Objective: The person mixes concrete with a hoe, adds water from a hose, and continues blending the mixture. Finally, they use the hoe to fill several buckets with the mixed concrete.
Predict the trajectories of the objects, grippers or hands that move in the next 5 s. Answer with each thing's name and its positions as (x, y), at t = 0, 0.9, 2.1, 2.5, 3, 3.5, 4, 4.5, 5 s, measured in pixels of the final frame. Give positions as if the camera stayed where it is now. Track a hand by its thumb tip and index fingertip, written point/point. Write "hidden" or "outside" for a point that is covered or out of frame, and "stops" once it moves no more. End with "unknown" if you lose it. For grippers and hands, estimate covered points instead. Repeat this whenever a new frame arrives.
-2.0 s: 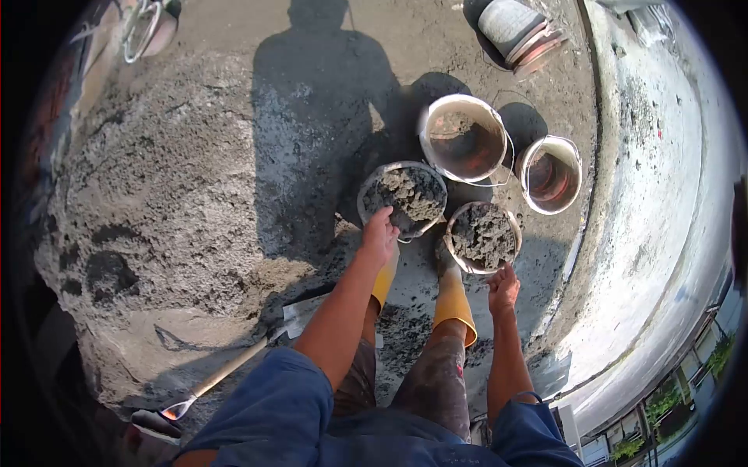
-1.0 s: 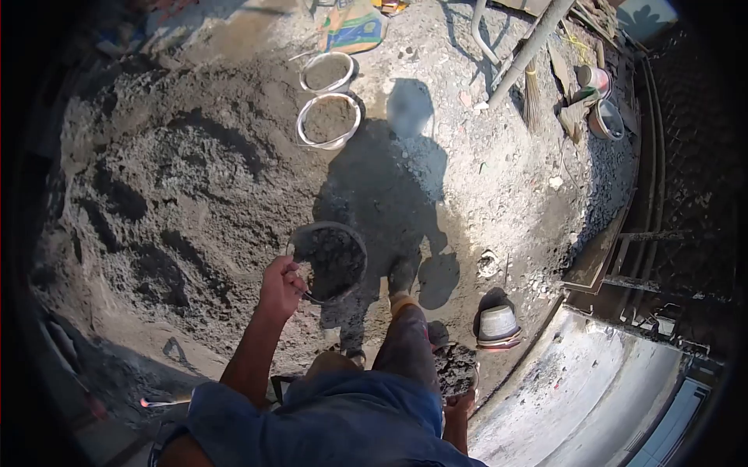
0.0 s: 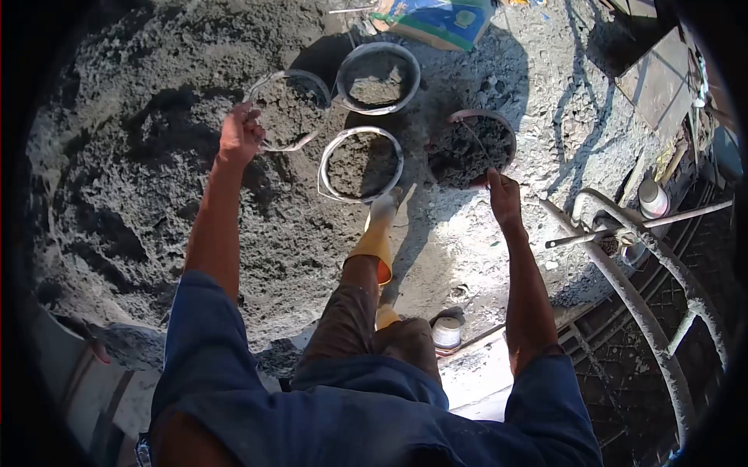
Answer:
pinkish bucket of concrete: (471, 149) (448, 157) hidden hidden hidden hidden hidden hidden hidden
wooden-handled hoe: hidden hidden (241, 376) (241, 376) (241, 376) (246, 379) (255, 374) (259, 365) (257, 390)
left hand: (247, 103)/(256, 110) (313, 284)/(310, 274) (368, 405)/(374, 398) (341, 431)/(341, 424) (378, 434)/(380, 428) (375, 435)/(377, 431) (336, 446)/(339, 442) (314, 444)/(316, 440) (328, 438)/(330, 435)
right hand: (490, 170)/(481, 184) (430, 237)/(433, 230) (296, 371)/(296, 367) (280, 401)/(279, 398) (228, 416)/(222, 411) (242, 409)/(235, 403) (258, 407)/(259, 405) (258, 396)/(260, 397) (264, 419)/(265, 420)

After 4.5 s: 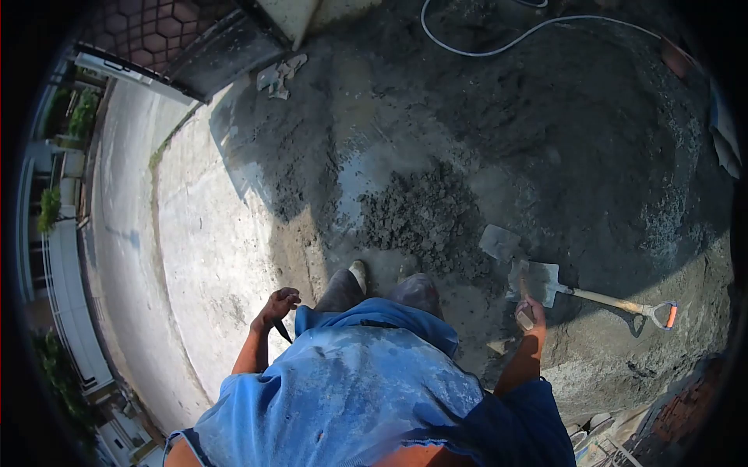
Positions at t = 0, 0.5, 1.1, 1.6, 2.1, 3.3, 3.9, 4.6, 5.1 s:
wooden-handled hoe: (522, 280) (495, 241) (375, 147) (344, 134) (382, 150) (422, 216) (406, 232) (379, 114) (394, 152)
left hand: (296, 295)/(298, 294) (288, 307)/(291, 308) (282, 175)/(290, 179) (310, 110)/(318, 115) (381, 122)/(379, 131) (388, 295)/(387, 289) (400, 251)/(398, 255) (374, 150)/(367, 148) (387, 173)/(379, 175)
right hand: (527, 294)/(525, 298) (482, 257)/(482, 265) (342, 136)/(342, 139) (309, 120)/(312, 124) (362, 136)/(367, 136) (381, 235)/(386, 232) (385, 237)/(388, 236) (351, 116)/(355, 114) (367, 154)/(370, 151)

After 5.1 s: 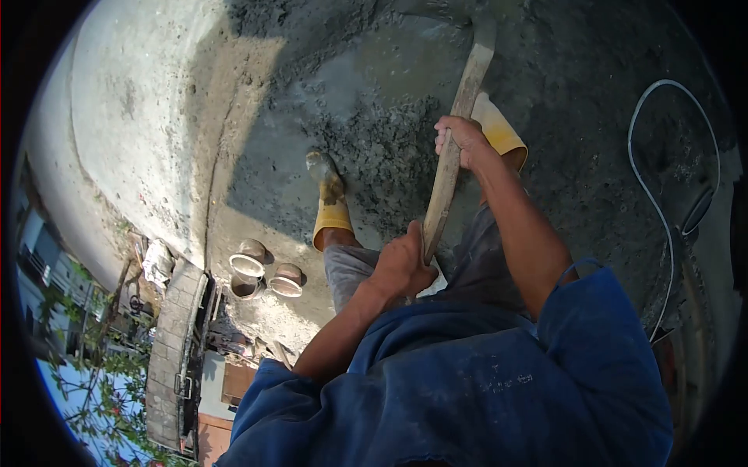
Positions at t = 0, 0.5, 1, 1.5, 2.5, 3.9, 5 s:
wooden-handled hoe: (460, 114) (406, 256) (331, 176) (371, 237) (383, 236) (590, 115) (409, 276)
left hand: (427, 267)/(416, 239) (356, 396)/(351, 376) (361, 303)/(352, 282) (366, 368)/(364, 347) (361, 365)/(356, 341) (588, 183)/(567, 166) (383, 421)/(397, 375)
right hand: (437, 124)/(443, 125) (371, 292)/(377, 295) (325, 196)/(332, 190) (356, 268)/(360, 268) (361, 268)/(368, 267) (462, 244)/(458, 244) (373, 267)/(369, 248)

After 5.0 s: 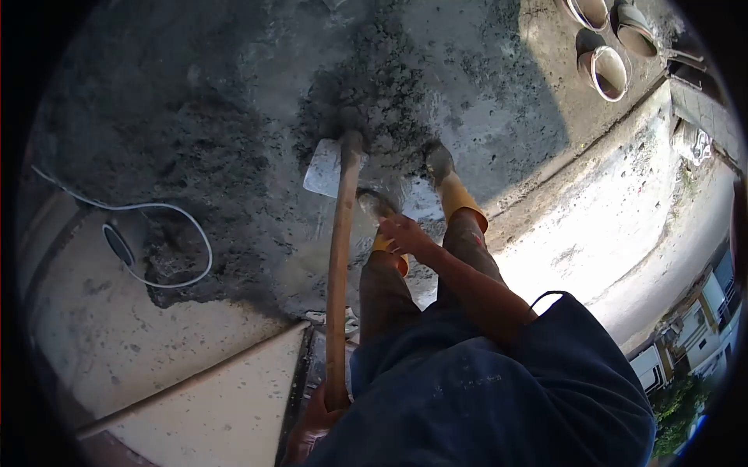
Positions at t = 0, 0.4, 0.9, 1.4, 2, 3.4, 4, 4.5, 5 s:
wooden-handled hoe: (341, 239) (425, 165) (330, 177) (338, 218) (421, 214) (389, 256) (391, 257) (395, 251) (416, 231)
small dark stone: hidden hidden hidden hidden hidden hidden hidden (431, 174) (458, 270)
left hand: (347, 392)/(343, 368) (356, 289)/(357, 251) (239, 271)/(244, 255) (225, 309)/(224, 304) (316, 258)/(318, 244) (314, 321)/(313, 305) (318, 323)/(315, 308) (317, 321)/(316, 305) (325, 289)/(336, 260)
right hand: (381, 219)/(383, 225) (432, 128)/(434, 136) (321, 169)/(322, 172) (296, 231)/(299, 230) (429, 199)/(427, 203) (429, 168)/(437, 172) (430, 173)/(438, 177) (431, 173)/(436, 182) (458, 271)/(455, 275)

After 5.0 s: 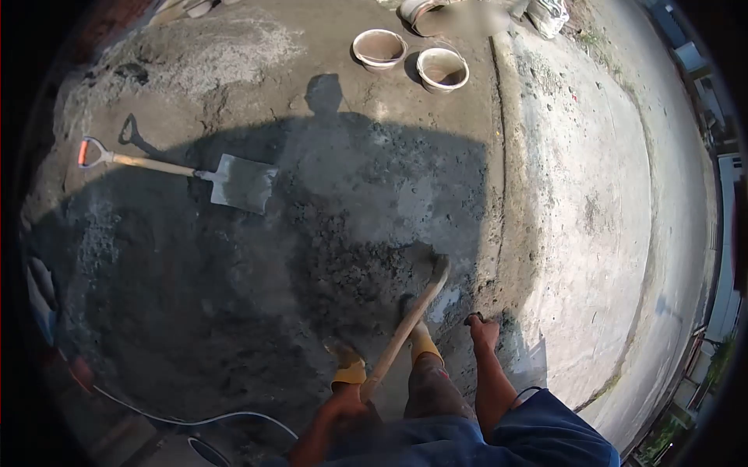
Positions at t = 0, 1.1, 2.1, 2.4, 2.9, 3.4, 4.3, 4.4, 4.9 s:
wooden-handled hoe: (409, 319) (445, 334) (448, 305) (434, 307) (437, 304) (435, 316) (394, 328) (396, 328) (361, 316)
left hand: (365, 405)/(363, 379) (417, 380)/(419, 363) unknown
right hand: (471, 320)/(477, 325) (406, 331)/(416, 328) (416, 311)/(418, 307) (428, 298)/(428, 300) (430, 299)/(431, 299) (430, 332)/(431, 318) (371, 351)/(381, 349) (391, 322)/(392, 327) (332, 327)/(337, 328)

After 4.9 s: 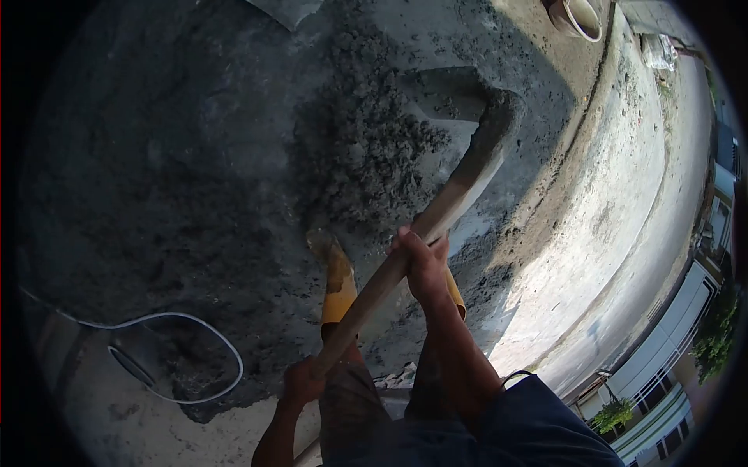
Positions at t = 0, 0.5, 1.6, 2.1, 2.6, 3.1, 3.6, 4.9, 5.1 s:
wooden-handled hoe: (430, 222) (414, 225) (411, 199) (377, 112) (426, 209) (389, 199) (274, 137) (387, 232) (428, 235)
left hand: (325, 377)/(321, 365) (426, 405)/(418, 402) (421, 392)/(415, 381) (361, 244)/(352, 231) (412, 384)/(403, 371) (411, 358)/(400, 347) (354, 264)/(341, 257) (521, 305)/(508, 295) (552, 364)/(539, 349)
right hand: (402, 232)/(404, 234) (392, 263)/(402, 255) (381, 232)/(389, 227) (366, 114)/(371, 116) (396, 271)/(410, 255) (373, 232)/(382, 223) (271, 160)/(277, 152) (392, 244)/(395, 222) (449, 281)/(451, 262)

